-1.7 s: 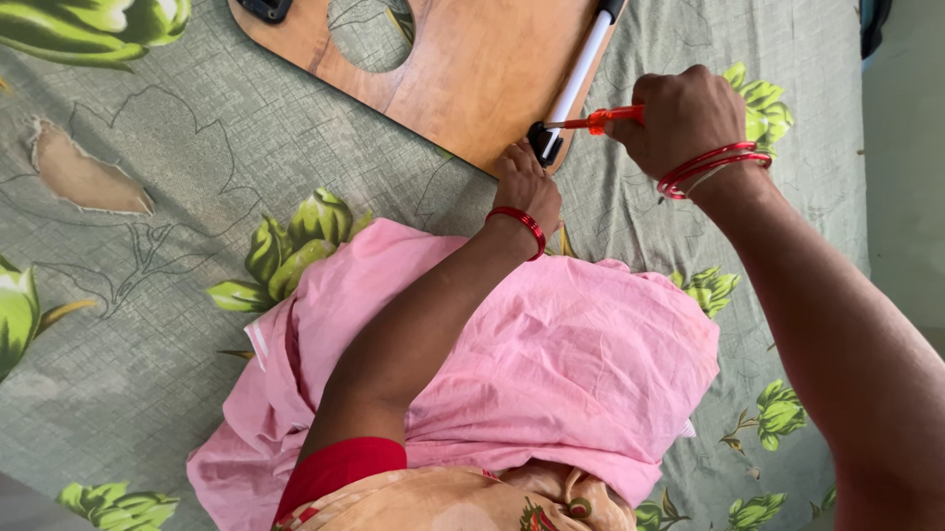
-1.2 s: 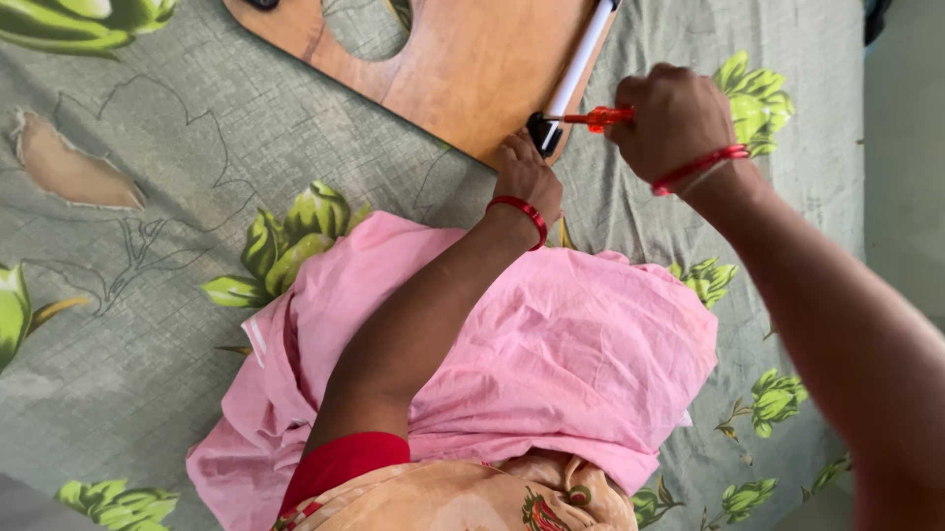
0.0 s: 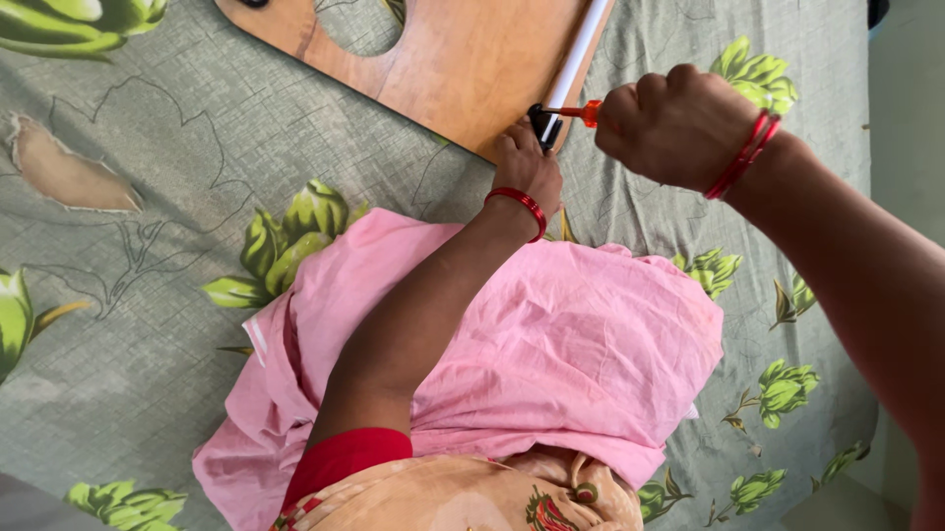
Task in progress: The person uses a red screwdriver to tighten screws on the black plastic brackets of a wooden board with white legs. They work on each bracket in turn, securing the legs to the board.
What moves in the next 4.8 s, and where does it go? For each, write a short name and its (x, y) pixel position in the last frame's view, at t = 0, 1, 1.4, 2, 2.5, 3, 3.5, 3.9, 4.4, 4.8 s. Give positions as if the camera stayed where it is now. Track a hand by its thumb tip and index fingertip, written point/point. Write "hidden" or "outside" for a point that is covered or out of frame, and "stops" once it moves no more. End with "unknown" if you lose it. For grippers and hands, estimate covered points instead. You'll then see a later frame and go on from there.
red screwdriver: (592, 112) (590, 105) (594, 99) (593, 99) (591, 97) (582, 106) (718, 127) (727, 245) (733, 239) (696, 209)
small black screw: hidden hidden hidden hidden hidden hidden (678, 181) (678, 181) (690, 177) (623, 120)
left hand: (556, 199)/(540, 144) (555, 200)/(537, 141) (555, 199)/(536, 139) (555, 197)/(534, 142) (554, 194)/(531, 143) (552, 189)/(539, 140) (556, 186)/(540, 141) (551, 192)/(560, 123) (574, 156)/(571, 116) (581, 123)/(588, 120)
right hand: (627, 125)/(635, 126) (616, 117)/(601, 92) (609, 116)/(617, 88) (618, 105)/(625, 99) (608, 106)/(625, 84) (617, 111)/(606, 100) (727, 154)/(746, 143) (737, 258)/(751, 264) (738, 253)/(758, 255) (713, 245)/(735, 245)

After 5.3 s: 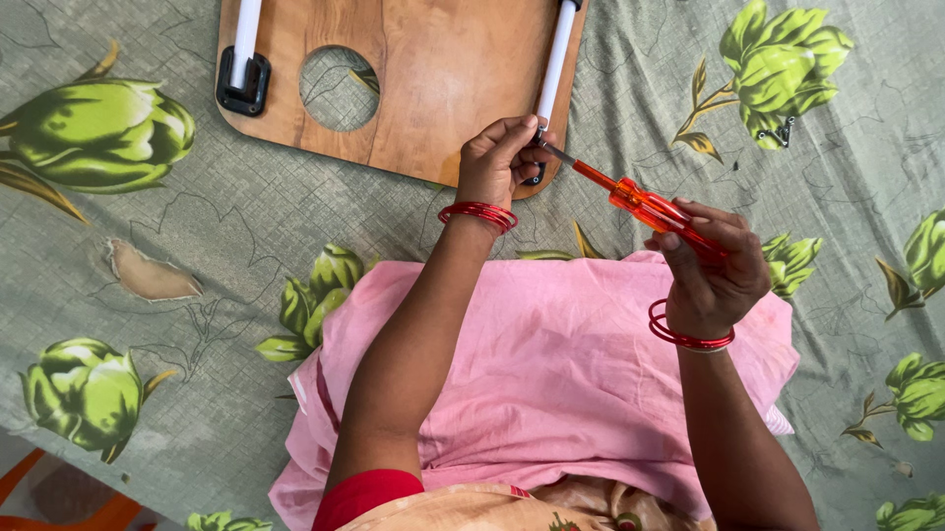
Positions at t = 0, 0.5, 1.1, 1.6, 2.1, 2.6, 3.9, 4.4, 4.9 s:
red screwdriver: (636, 202) (632, 207) (663, 195) (636, 211) (648, 190) (644, 185) (572, 189) (527, 181) (515, 179)
small black screw: (540, 142) (535, 152) (547, 139) (528, 179) (541, 141) (538, 135) (501, 174) (481, 174) (475, 174)
left hand: (528, 120)/(540, 123) (532, 125)/(538, 116) (534, 137)/(547, 113) (550, 148)/(558, 123) (521, 114)/(508, 92) (525, 117)/(514, 90) (452, 80)/(448, 75) (458, 77)/(456, 75) (460, 78)/(460, 74)
right hand: (671, 233)/(694, 226) (665, 236)/(687, 228) (711, 226)/(740, 219) (685, 228)/(712, 220) (692, 217)/(724, 210) (688, 213)/(720, 206) (598, 203)/(613, 193) (547, 195)/(549, 179) (532, 189)/(536, 174)

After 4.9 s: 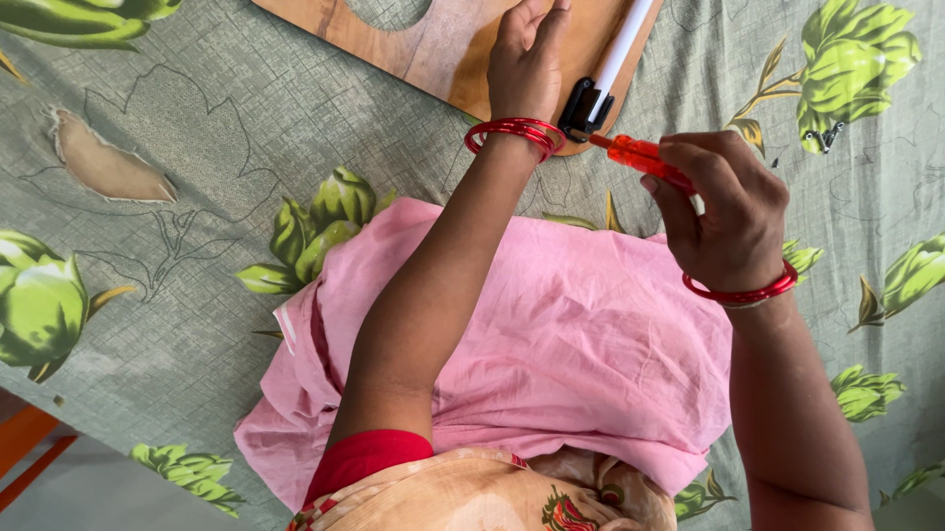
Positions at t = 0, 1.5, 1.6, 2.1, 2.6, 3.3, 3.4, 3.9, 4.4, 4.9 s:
red screwdriver: (632, 153) (636, 140) (635, 129) (639, 138) (648, 141) (648, 133) (640, 134) (652, 132) (627, 145) (619, 137)
left hand: (560, 4)/outside (518, 86)/(516, 88) (514, 104)/(512, 105) (530, 71)/(535, 82) (532, 61)/(539, 80) (540, 62)/(551, 77) (541, 62)/(546, 78) (541, 62)/(545, 76) (544, 60)/(550, 79) (541, 58)/(556, 90)
right hand: (646, 169)/(665, 155) (644, 152)/(658, 132) (650, 141)/(670, 130) (652, 162)/(674, 137) (659, 160)/(681, 133) (667, 144)/(690, 125) (664, 142)/(696, 135) (679, 132)/(684, 132) (652, 168)/(654, 163) (638, 147)/(649, 140)

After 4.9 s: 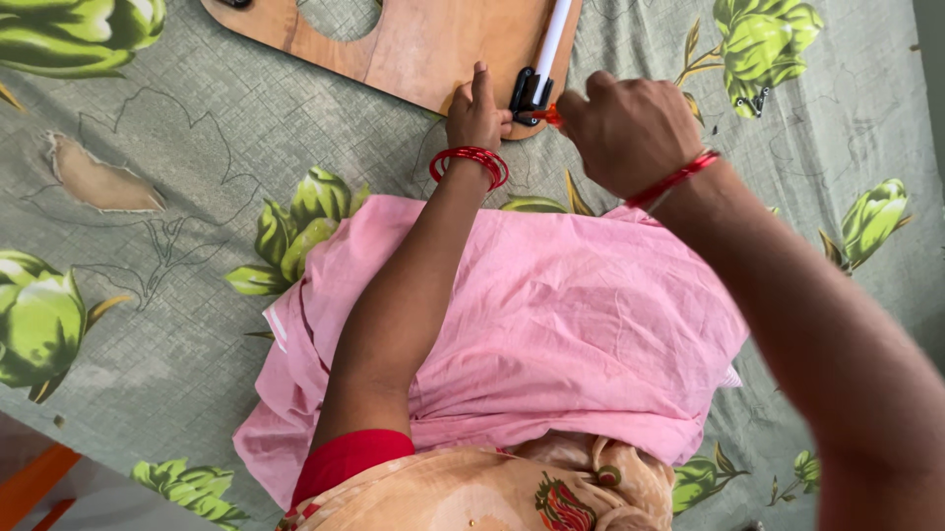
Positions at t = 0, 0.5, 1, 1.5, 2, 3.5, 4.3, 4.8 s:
red screwdriver: (552, 115) (544, 116) (561, 124) (551, 107) (546, 102) (671, 115) (812, 207) (813, 196)
left hand: (479, 57)/(500, 87) (483, 56)/(501, 98) (481, 61)/(492, 80) (475, 53)/(493, 78) (477, 55)/(494, 78) (546, 70)/(532, 57) (631, 179)/(614, 135) (627, 157)/(621, 120)
right hand: (571, 122)/(580, 115) (573, 127)/(574, 121) (587, 131)/(590, 124) (574, 109)/(583, 112) (557, 112)/(563, 86) (677, 130)/(701, 127) (814, 225)/(824, 225) (828, 214)/(837, 216)

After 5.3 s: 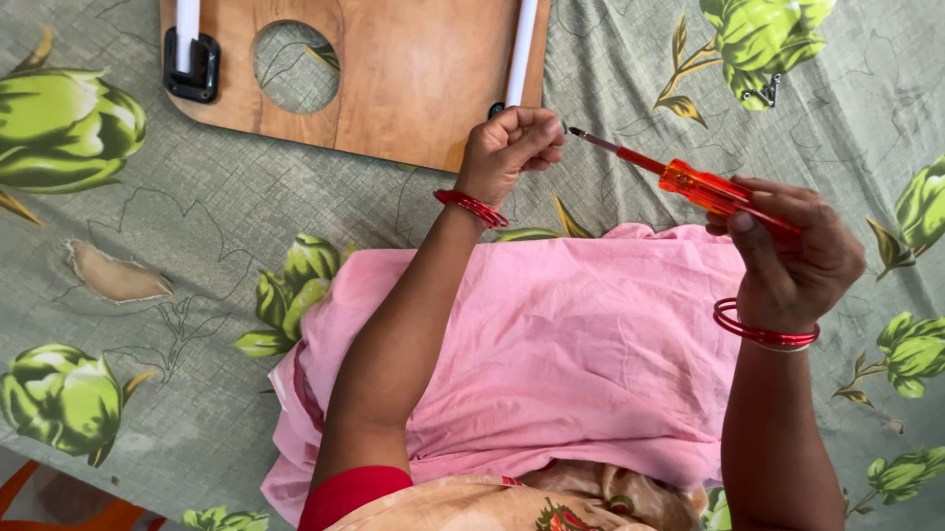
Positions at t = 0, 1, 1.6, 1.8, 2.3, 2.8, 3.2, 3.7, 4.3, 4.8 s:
red screwdriver: (691, 183) (652, 182) (648, 180) (647, 178) (647, 179) (650, 179) (643, 178) (639, 185) (650, 185) (660, 181)
small black screw: (574, 131) (540, 130) (540, 129) (538, 127) (537, 129) (541, 130) (537, 123) (530, 131) (526, 135) (537, 142)
left hand: (547, 123)/(554, 123) (523, 109)/(541, 127) (523, 106)/(540, 124) (524, 106)/(540, 124) (523, 107)/(541, 125) (529, 107)/(544, 127) (522, 104)/(538, 124) (517, 114)/(524, 130) (511, 116)/(507, 139) (531, 118)/(527, 144)
right hand: (741, 209)/(752, 203) (696, 209)/(710, 201) (693, 205)/(707, 199) (692, 204)/(709, 198) (691, 204)/(706, 198) (697, 206)/(714, 196) (687, 211)/(702, 202) (684, 212)/(702, 207) (712, 216)/(729, 198) (725, 203)/(739, 193)

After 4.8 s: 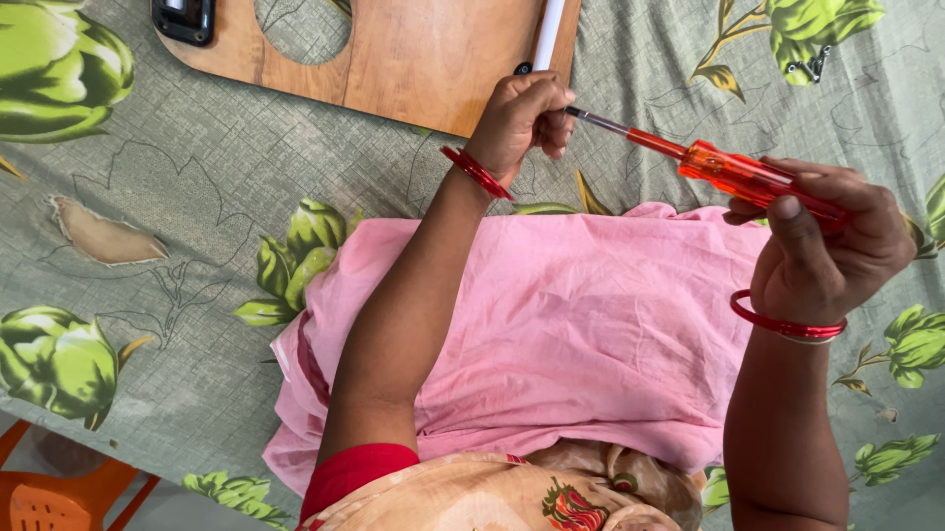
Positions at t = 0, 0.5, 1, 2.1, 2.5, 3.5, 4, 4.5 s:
red screwdriver: (712, 165) (722, 107) (717, 59) (678, 49) (669, 34) (621, 43) (623, 32) (602, 56)
small black screw: (573, 111) (613, 67) (628, 43) (622, 40) (615, 48) (572, 59) stops
left hand: (568, 83)/(561, 112) (530, 42)/(508, 22) (557, 122)/(538, 52) (560, 114)/(538, 53) (561, 116)/(539, 57) (560, 109)/(533, 66) stops
right hand: (784, 195)/(801, 185) (757, 121)/(779, 113) (729, 75)/(758, 53) (677, 68)/(700, 43) (640, 49)/(697, 8) (614, 62)/(644, 15) (617, 40)/(662, 13) (607, 45)/(639, 23)

